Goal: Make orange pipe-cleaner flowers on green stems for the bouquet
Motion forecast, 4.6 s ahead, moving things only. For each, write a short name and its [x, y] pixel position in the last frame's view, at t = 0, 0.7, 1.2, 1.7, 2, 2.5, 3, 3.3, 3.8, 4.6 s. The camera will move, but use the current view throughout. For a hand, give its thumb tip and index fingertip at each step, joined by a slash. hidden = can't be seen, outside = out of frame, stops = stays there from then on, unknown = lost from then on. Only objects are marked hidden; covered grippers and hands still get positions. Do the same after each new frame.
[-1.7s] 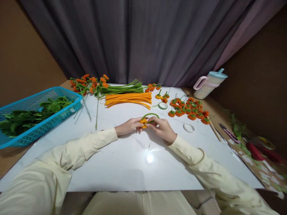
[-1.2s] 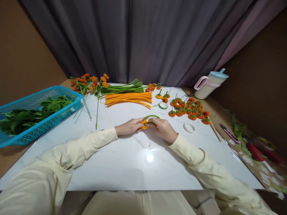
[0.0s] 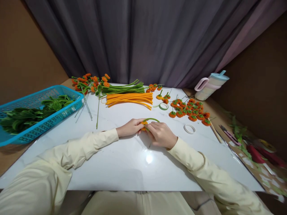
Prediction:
left hand: [145, 125]/[149, 126] [145, 126]/[149, 128] [147, 125]/[151, 124] [147, 126]/[152, 125] [148, 129]/[152, 122] [149, 130]/[151, 123] [147, 120]/[150, 120] [147, 118]/[149, 122] [148, 120]/[152, 122] [149, 124]/[152, 128]
right hand: [148, 130]/[147, 131] [148, 125]/[147, 127] [150, 129]/[148, 132] [149, 127]/[146, 128] [150, 125]/[148, 128] [149, 125]/[149, 127] [156, 119]/[149, 114] [152, 126]/[147, 124] [150, 125]/[148, 127] [146, 127]/[149, 131]

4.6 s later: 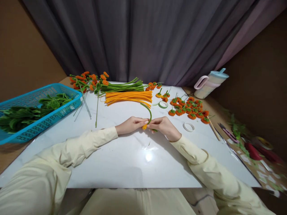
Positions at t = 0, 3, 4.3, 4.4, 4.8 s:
orange pipe-cleaner flower with green stem: [145, 125] [152, 119] stops
right hand: [146, 125]/[148, 129] [156, 121]/[154, 122] [154, 121]/[151, 122] [153, 121]/[151, 123] [153, 122]/[154, 124]

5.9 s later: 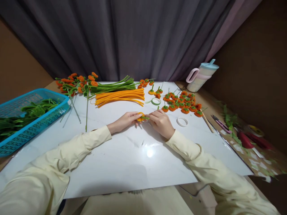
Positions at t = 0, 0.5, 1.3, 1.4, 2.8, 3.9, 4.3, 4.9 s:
orange pipe-cleaner flower with green stem: [141, 117] [140, 116] [143, 117] [143, 116] [144, 121] stops
left hand: [143, 115]/[144, 118] [142, 114]/[143, 118] [143, 114]/[143, 119] [143, 115]/[143, 119] [145, 120]/[143, 120] [144, 122]/[145, 120] stops
right hand: [148, 116]/[144, 118] [148, 117]/[146, 121] [144, 121]/[142, 114] [145, 120]/[142, 113] [145, 119]/[146, 119] [145, 122]/[147, 124] [144, 122]/[145, 123] [145, 122]/[144, 123]

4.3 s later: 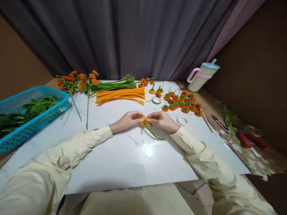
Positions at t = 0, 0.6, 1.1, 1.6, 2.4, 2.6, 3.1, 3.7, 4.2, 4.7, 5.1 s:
orange pipe-cleaner flower with green stem: [144, 121] [144, 121] [145, 121] [145, 115] [142, 112] [141, 112] [142, 114] [141, 115] [142, 115] [142, 115] [139, 118]
left hand: [146, 121]/[145, 119] [145, 121]/[145, 120] [145, 120]/[147, 118] [144, 114]/[146, 113] [144, 117]/[142, 111] [144, 117]/[142, 111] [144, 118]/[143, 113] [143, 114]/[142, 112] [144, 115]/[143, 113] [143, 116]/[144, 113] [142, 124]/[144, 116]
right hand: [145, 120]/[146, 122] [146, 121]/[145, 121] [146, 121]/[146, 121] [151, 115]/[145, 114] [149, 116]/[146, 115] [148, 116]/[145, 115] [149, 117]/[144, 117] [148, 117]/[144, 118] [147, 118]/[144, 118] [147, 118]/[143, 118] [149, 121]/[143, 120]

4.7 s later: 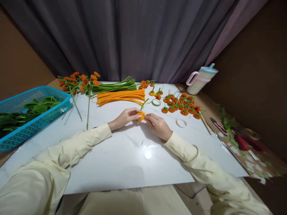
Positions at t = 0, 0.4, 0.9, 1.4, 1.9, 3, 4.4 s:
orange pipe-cleaner flower with green stem: [141, 116] [139, 119] [139, 119] [140, 120] [139, 122] [141, 119] [139, 122]
left hand: [143, 117]/[144, 114] [142, 125]/[144, 117] [141, 125]/[144, 119] [140, 126]/[143, 120] [137, 128]/[146, 119] [139, 129]/[147, 116] [145, 130]/[148, 112]
right hand: [147, 119]/[143, 119] [149, 123]/[143, 122] [149, 123]/[142, 123] [150, 123]/[143, 123] [150, 123]/[144, 125] [153, 122]/[145, 125] [151, 125]/[144, 127]

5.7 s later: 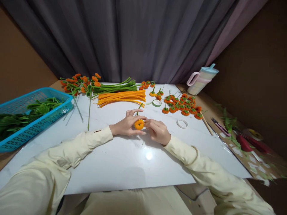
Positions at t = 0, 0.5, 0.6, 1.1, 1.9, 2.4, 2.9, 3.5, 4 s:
left hand: [144, 134]/[145, 119] [144, 132]/[142, 122] [144, 131]/[142, 122] [144, 130]/[142, 120] [143, 127]/[141, 116] [142, 124]/[144, 115] [142, 126]/[145, 117] [141, 124]/[143, 121] [142, 123]/[141, 121]
right hand: [150, 126]/[144, 128] [148, 125]/[143, 125] [148, 125]/[143, 124] [148, 124]/[143, 121] [142, 126]/[141, 119] [142, 125]/[142, 118] [142, 127]/[142, 118] [142, 126]/[143, 119] [140, 124]/[141, 122]

